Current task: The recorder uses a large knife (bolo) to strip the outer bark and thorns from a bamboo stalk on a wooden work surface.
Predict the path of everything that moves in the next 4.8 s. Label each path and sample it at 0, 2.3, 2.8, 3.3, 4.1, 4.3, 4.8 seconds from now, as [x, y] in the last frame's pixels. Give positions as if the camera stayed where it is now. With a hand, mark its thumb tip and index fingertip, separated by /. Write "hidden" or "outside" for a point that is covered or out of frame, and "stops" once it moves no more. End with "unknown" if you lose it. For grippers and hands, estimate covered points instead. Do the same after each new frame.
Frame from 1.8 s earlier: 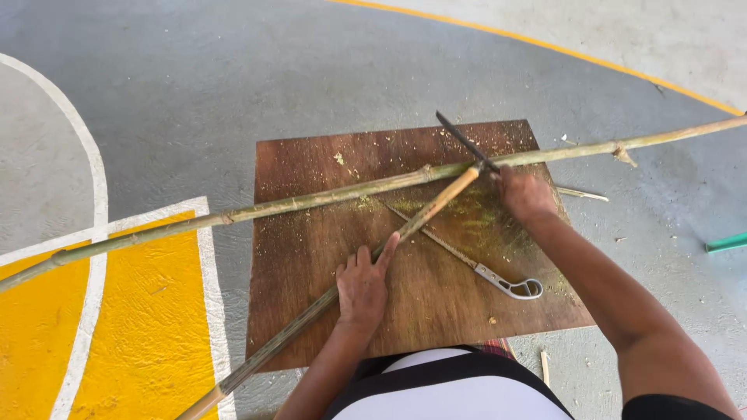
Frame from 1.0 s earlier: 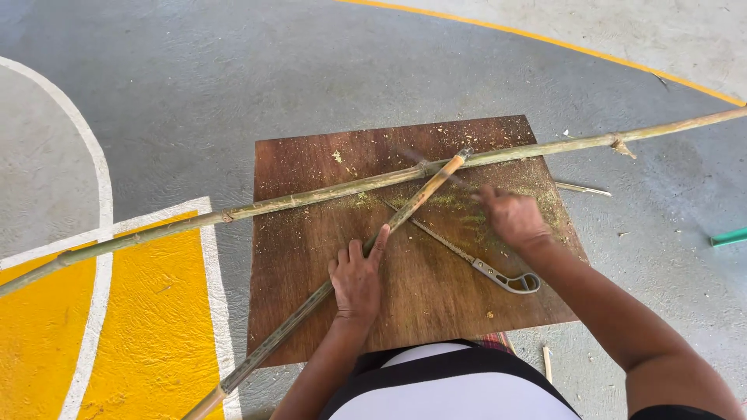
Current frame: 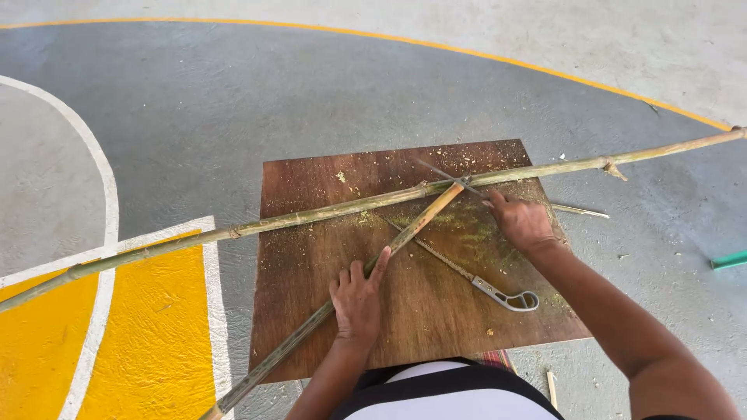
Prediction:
short bamboo stick with a dark tip: [333, 303] hidden hidden [219, 405] hidden hidden hidden
large bolo knife: [469, 188] [494, 192] [497, 188] [493, 192] [502, 204] [502, 206] [511, 216]
right hand: [489, 206]/[493, 198] [491, 220]/[514, 200] [492, 218]/[515, 203] [488, 220]/[514, 199] [504, 229]/[518, 211] [503, 237]/[520, 214] [464, 289]/[472, 256]

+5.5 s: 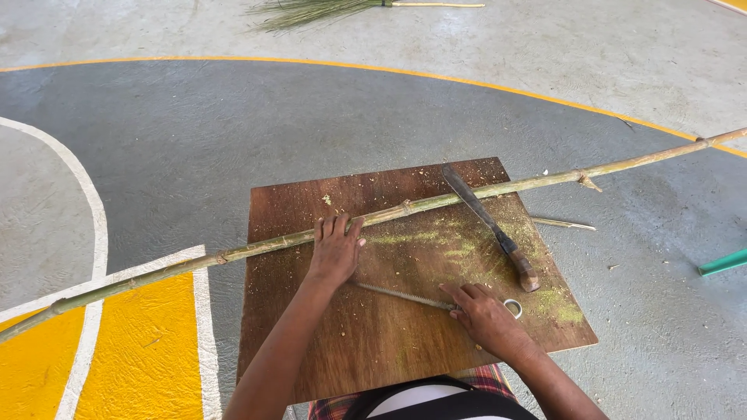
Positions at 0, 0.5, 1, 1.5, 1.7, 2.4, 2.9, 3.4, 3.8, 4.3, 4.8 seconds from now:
long bamboo stalk: [360, 222] [361, 222] [360, 223] [361, 222] [363, 222] [366, 220] [361, 224] [315, 238] [287, 254] [282, 269] [296, 268]
large bolo knife: [490, 225] [490, 225] [490, 225] [490, 225] [490, 225] [491, 225] [485, 226] [457, 246] [499, 235] stops
small hand saw with a silver handle: [446, 306] [438, 305] [425, 315] [423, 320] [425, 320] [433, 325] stops
left hand: [358, 245]/[360, 219] [315, 263]/[314, 235] [332, 252]/[335, 226] [361, 242]/[365, 217] [364, 241]/[370, 214] [351, 236]/[373, 210] [344, 234]/[368, 213] [274, 254]/[296, 235] [202, 287]/[230, 261] [127, 334]/[142, 305] [356, 270]/[358, 245]
right hand: [453, 312]/[444, 280] [444, 315]/[435, 285] [434, 325]/[426, 298] [431, 331]/[424, 306] [437, 316]/[434, 297] [494, 255]/[507, 232] [495, 255]/[498, 234] [473, 272]/[475, 241] [517, 267]/[517, 240] [515, 259]/[526, 241] [509, 259]/[520, 243]

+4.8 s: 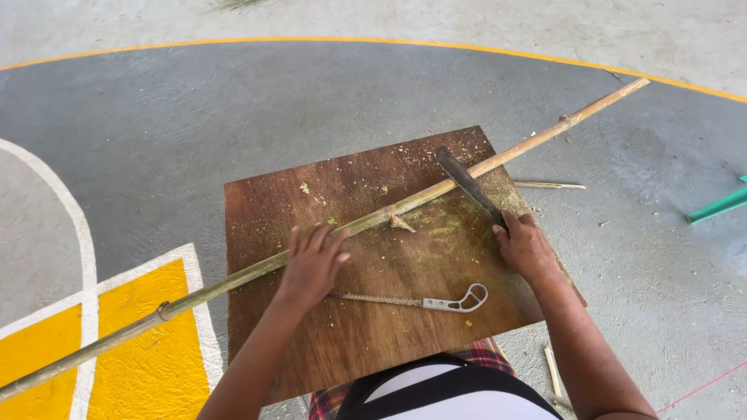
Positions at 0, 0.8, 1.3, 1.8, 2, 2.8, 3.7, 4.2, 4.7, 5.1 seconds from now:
long bamboo stalk: [274, 262] [292, 253] [286, 272] [321, 271] [332, 256] [349, 254] stops
large bolo knife: [486, 204] [437, 205] [414, 189] [452, 168] [452, 170] [470, 188] [472, 192] [508, 161] [562, 202] [546, 185]
left hand: [341, 255]/[341, 229] [322, 245]/[329, 224] [296, 274]/[302, 250] [332, 281]/[324, 256] [354, 261]/[350, 233] [353, 263]/[357, 237] [365, 255]/[351, 256] [365, 254]/[351, 253] [364, 251]/[353, 246] [364, 252]/[354, 240]
right hand: [495, 227]/[506, 209] [450, 226]/[453, 206] [439, 213]/[435, 192] [466, 194]/[473, 177] [462, 194]/[470, 176] [473, 213]/[480, 190] [497, 194]/[516, 203] [522, 181]/[535, 195] [544, 233]/[560, 243] [536, 217]/[554, 222]

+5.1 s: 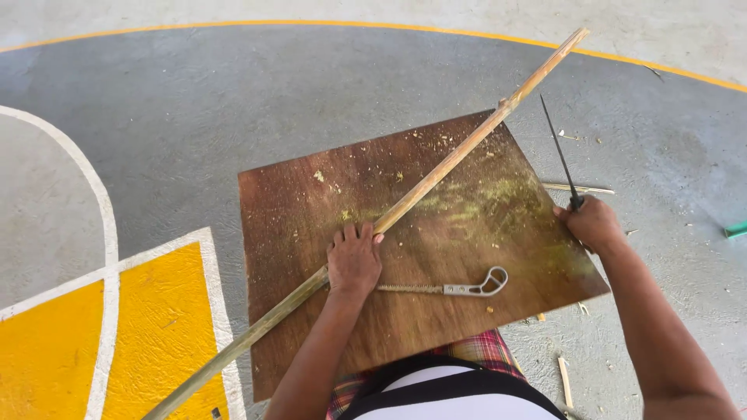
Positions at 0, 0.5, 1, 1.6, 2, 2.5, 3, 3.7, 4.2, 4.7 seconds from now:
long bamboo stalk: [364, 239] [368, 241] [386, 247] [390, 246] [384, 253] [389, 253] [393, 253] [385, 258] stops
large bolo knife: [568, 177] [548, 175] [509, 175] [544, 169] [537, 164] [533, 157] [517, 171] [497, 190] [498, 189] [491, 184]
small hand saw with a silver handle: [442, 289] [442, 289] [442, 289] [442, 289] [442, 289] [442, 289] [442, 289] [452, 301] [456, 280] [468, 233]
left hand: [375, 240]/[366, 227] [371, 250]/[368, 229] [385, 258]/[384, 235] [386, 262]/[386, 238] [387, 260]/[384, 239] [394, 261]/[391, 236] [396, 262]/[392, 237] [455, 314]/[458, 283] [448, 288]/[459, 274] [452, 250]/[474, 222]
right hand: [555, 210]/[574, 215] [544, 204]/[575, 213] [522, 191]/[543, 208] [563, 190]/[577, 210] [548, 178]/[561, 198] [543, 173]/[557, 194] [527, 188]/[544, 212] [505, 208]/[525, 228] [504, 207]/[524, 229] [509, 214]/[510, 215]

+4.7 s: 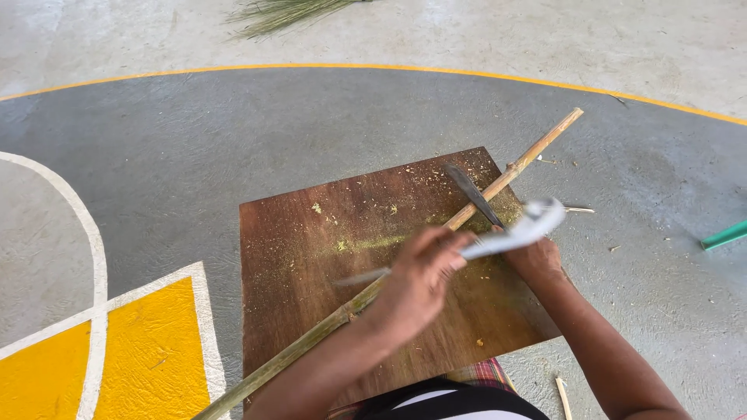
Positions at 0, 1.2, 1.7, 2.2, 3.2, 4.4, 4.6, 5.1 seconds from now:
long bamboo stalk: [379, 286] [360, 291] [371, 266] [376, 271] [368, 282] [398, 292] [392, 292] [389, 285]
large bolo knife: [484, 209] [502, 200] [516, 190] [480, 202] [506, 185] [445, 246] [494, 201] [419, 254]
small hand saw with a silver handle: [465, 252] [320, 245] stops
left hand: [451, 270]/[470, 242] [209, 406]/[193, 406] [369, 279]/[366, 249] [382, 277]/[366, 263] [319, 342]/[323, 307] [344, 370]/[329, 382] [330, 383]/[317, 392] [335, 382]/[322, 385]
right hand: [503, 237]/[504, 238] [513, 225]/[531, 238] [521, 206]/[542, 219] [491, 219]/[512, 227] [512, 199]/[532, 217] [485, 251]/[495, 244] [500, 241]/[515, 240] [457, 250]/[462, 243]

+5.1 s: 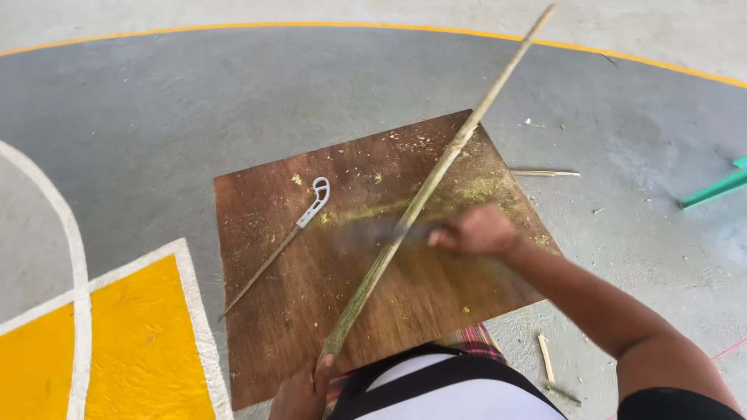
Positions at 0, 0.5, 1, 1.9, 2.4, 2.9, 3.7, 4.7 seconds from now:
long bamboo stalk: [381, 264] [386, 271] [365, 271] [395, 268] [417, 271] [415, 277] [415, 275] [399, 278]
large bolo knife: [411, 232] [470, 178] [421, 233] [468, 159] [434, 270] [500, 174] [451, 251] [455, 265]
left hand: [327, 360]/[314, 363] [322, 377]/[310, 373] [313, 381]/[312, 380] [340, 384]/[340, 379] [350, 386]/[348, 376] [351, 386]/[349, 376] [353, 379]/[338, 372] [322, 372]/[331, 403]
right hand: [449, 227]/[455, 220] [477, 207]/[494, 211] [454, 231]/[465, 214] [479, 194]/[501, 194] [476, 219]/[487, 195] [506, 216]/[532, 222] [489, 247]/[507, 238] [487, 248]/[489, 221]

